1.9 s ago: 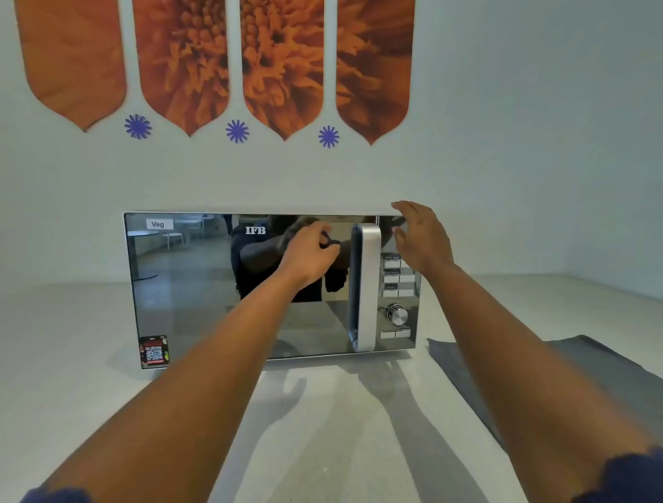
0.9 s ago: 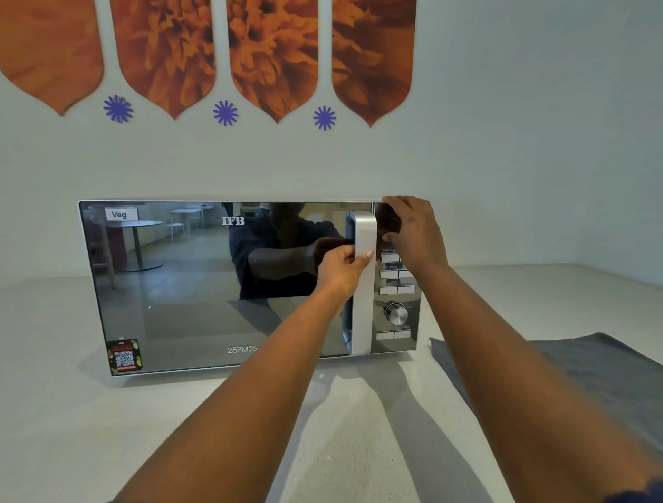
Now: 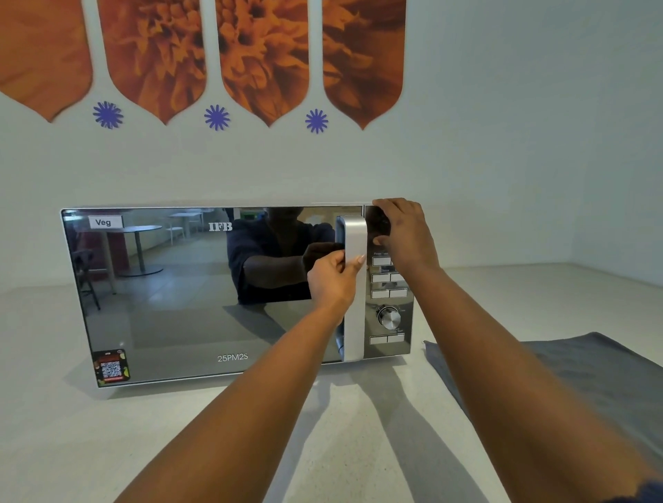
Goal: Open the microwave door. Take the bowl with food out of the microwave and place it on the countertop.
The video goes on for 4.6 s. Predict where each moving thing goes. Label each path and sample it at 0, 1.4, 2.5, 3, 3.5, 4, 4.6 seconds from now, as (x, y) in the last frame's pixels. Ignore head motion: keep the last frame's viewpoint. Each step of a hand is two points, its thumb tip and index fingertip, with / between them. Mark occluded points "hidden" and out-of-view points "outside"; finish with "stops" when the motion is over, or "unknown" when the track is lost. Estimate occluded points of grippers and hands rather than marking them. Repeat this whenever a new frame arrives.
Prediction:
mirrored microwave door: (220, 291) (198, 329) outside outside outside outside (21, 328)
left hand: (359, 253)/(353, 255) (353, 295)/(359, 291) outside unknown
right hand: (380, 236)/(379, 198) (347, 208)/(343, 205) unknown

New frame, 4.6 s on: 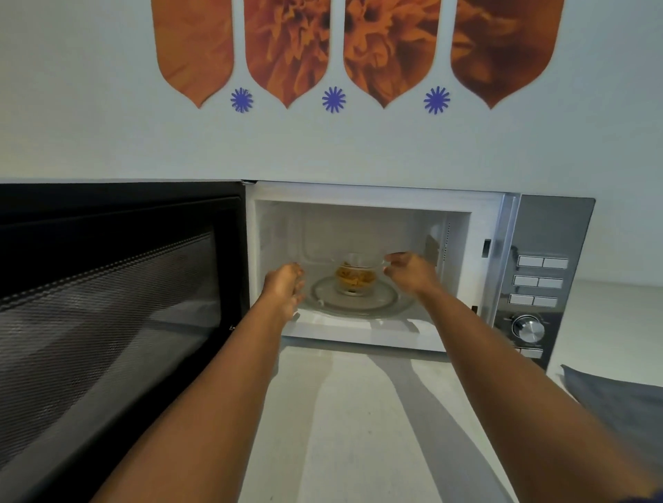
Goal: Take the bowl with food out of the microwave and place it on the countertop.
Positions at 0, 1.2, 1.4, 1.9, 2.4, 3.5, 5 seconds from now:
glass bowl of orange snacks: (355, 273) (356, 266) (356, 263) (358, 262) (369, 270) (524, 310) outside
left hand: (300, 270)/(306, 270) (334, 258)/(334, 266) (345, 248)/(350, 261) (346, 254)/(353, 260) (348, 261)/(364, 266) (475, 289)/(460, 282) unknown
right hand: (381, 267)/(384, 259) (375, 268)/(371, 266) (373, 271)/(369, 269) (380, 246)/(379, 239) (398, 255)/(389, 265) (562, 275)/(535, 288) outside

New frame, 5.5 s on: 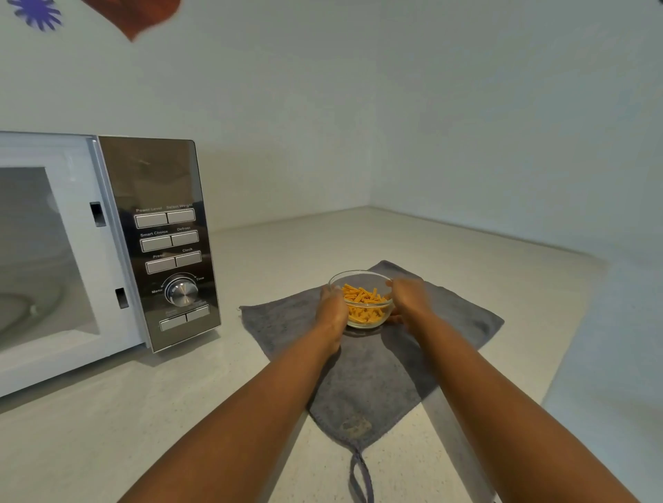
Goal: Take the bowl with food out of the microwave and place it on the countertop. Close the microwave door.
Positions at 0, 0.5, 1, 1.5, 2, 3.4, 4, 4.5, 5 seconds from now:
glass bowl of orange snacks: (364, 301) (361, 303) (351, 313) stops
right hand: (387, 284)/(383, 285) (396, 290)/(384, 300) (322, 230)/(324, 210) (102, 173)/(94, 144) outside unknown

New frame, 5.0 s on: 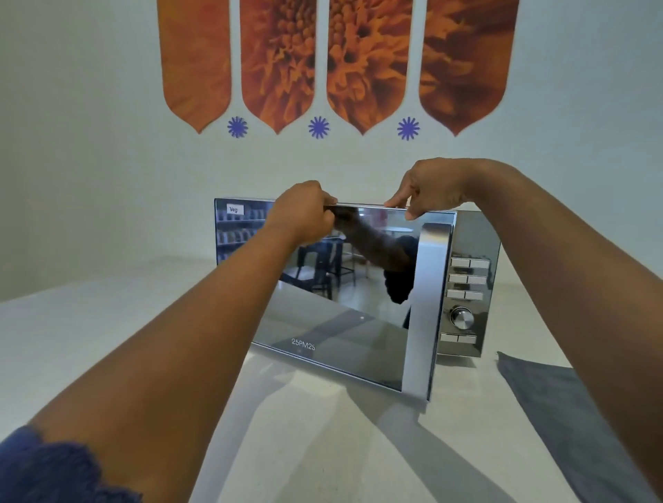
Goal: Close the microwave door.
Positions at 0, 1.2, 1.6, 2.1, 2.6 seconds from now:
mirrored microwave door: (316, 290) (324, 273) stops
left hand: (327, 207)/(332, 198) (356, 238)/(334, 214) (356, 233)/(335, 209) (359, 225)/(337, 199) (341, 215)/(333, 181)
right hand: (406, 218)/(390, 209) (413, 211)/(424, 193) (410, 209)/(422, 216) (410, 207)/(420, 209) (418, 201)/(424, 184)

